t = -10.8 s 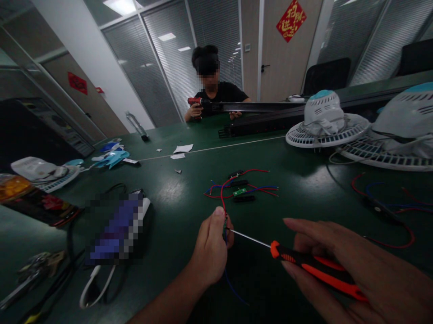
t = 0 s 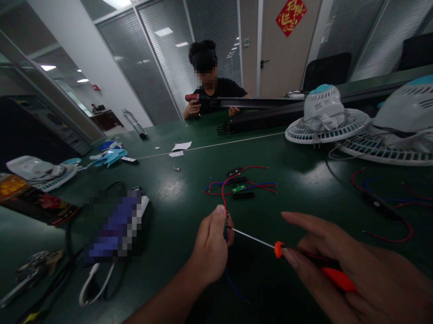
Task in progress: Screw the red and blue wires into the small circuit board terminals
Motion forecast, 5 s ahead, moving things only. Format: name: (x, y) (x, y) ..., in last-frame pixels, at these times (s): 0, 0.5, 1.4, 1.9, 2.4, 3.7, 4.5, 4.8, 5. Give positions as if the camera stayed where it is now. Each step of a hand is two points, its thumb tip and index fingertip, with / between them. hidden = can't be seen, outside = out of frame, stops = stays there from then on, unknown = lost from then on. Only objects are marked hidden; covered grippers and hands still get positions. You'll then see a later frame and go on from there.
orange and black screwdriver: hidden hidden (301, 243) (297, 235) (308, 232) (320, 205) (332, 200) (336, 199) (346, 210)
small circuit board with red and blue wires: (225, 229) (226, 229) (227, 226) (229, 220) (233, 216) (242, 214) (259, 210) (264, 209) (257, 196)
left hand: (176, 200)/(186, 230) (175, 201)/(184, 232) (175, 196)/(185, 226) (175, 195)/(183, 217) (184, 206)/(184, 220) (188, 207)/(184, 218) (203, 209)/(197, 197) (196, 207)/(196, 201) (192, 198)/(194, 199)

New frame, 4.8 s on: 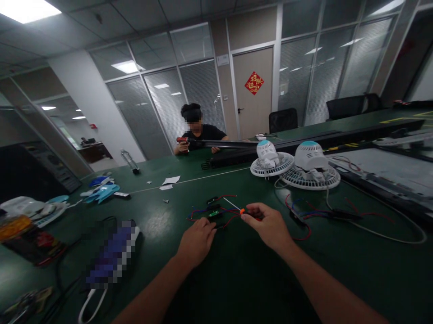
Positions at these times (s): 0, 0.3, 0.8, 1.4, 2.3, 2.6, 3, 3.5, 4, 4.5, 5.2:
orange and black screwdriver: (245, 212) (251, 219) (290, 197) (296, 197) (221, 224) (221, 221) (216, 221) (209, 235) (203, 239) (206, 241) (208, 243)
small circuit board with red and blue wires: (218, 226) (211, 215) stops
small circuit board with red and blue wires: (297, 219) (297, 219) (297, 219) (310, 205) (211, 227) (207, 230) (196, 234) (186, 234) (190, 234) (191, 236) (191, 240)
left hand: (168, 229)/(170, 224) (165, 221)/(168, 223) (169, 227)/(172, 228) (191, 264)/(197, 271) (158, 230)/(163, 232) (163, 228)/(159, 223) (145, 225)/(155, 227) (137, 224)/(145, 241) (140, 220)/(150, 242) (142, 221)/(151, 244) (143, 219)/(152, 247)
right hand: (197, 210)/(198, 202) (196, 210)/(197, 203) (210, 197)/(212, 191) (236, 203)/(236, 198) (173, 234)/(178, 239) (179, 234)/(186, 243) (186, 232)/(183, 236) (182, 247)/(175, 236) (181, 245)/(170, 243) (178, 248)/(169, 245) (177, 249)/(172, 249)

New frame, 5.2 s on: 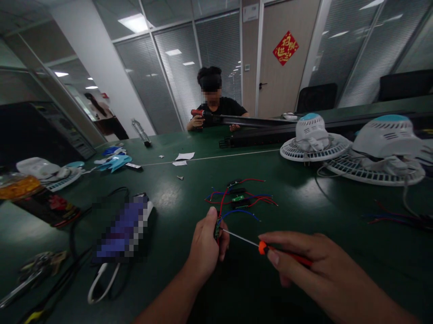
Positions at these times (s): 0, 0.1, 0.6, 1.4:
orange and black screwdriver: (271, 251) (273, 251) (284, 257) (274, 252)
small circuit board with red and blue wires: (218, 230) (221, 233) (228, 238) (227, 233)
left hand: (170, 203)/(180, 239) (175, 205)/(180, 245) (181, 208)/(184, 235) (177, 209)/(185, 239)
right hand: (221, 251)/(208, 245) (222, 243)/(210, 246) (226, 242)/(228, 263) (222, 245)/(250, 279)

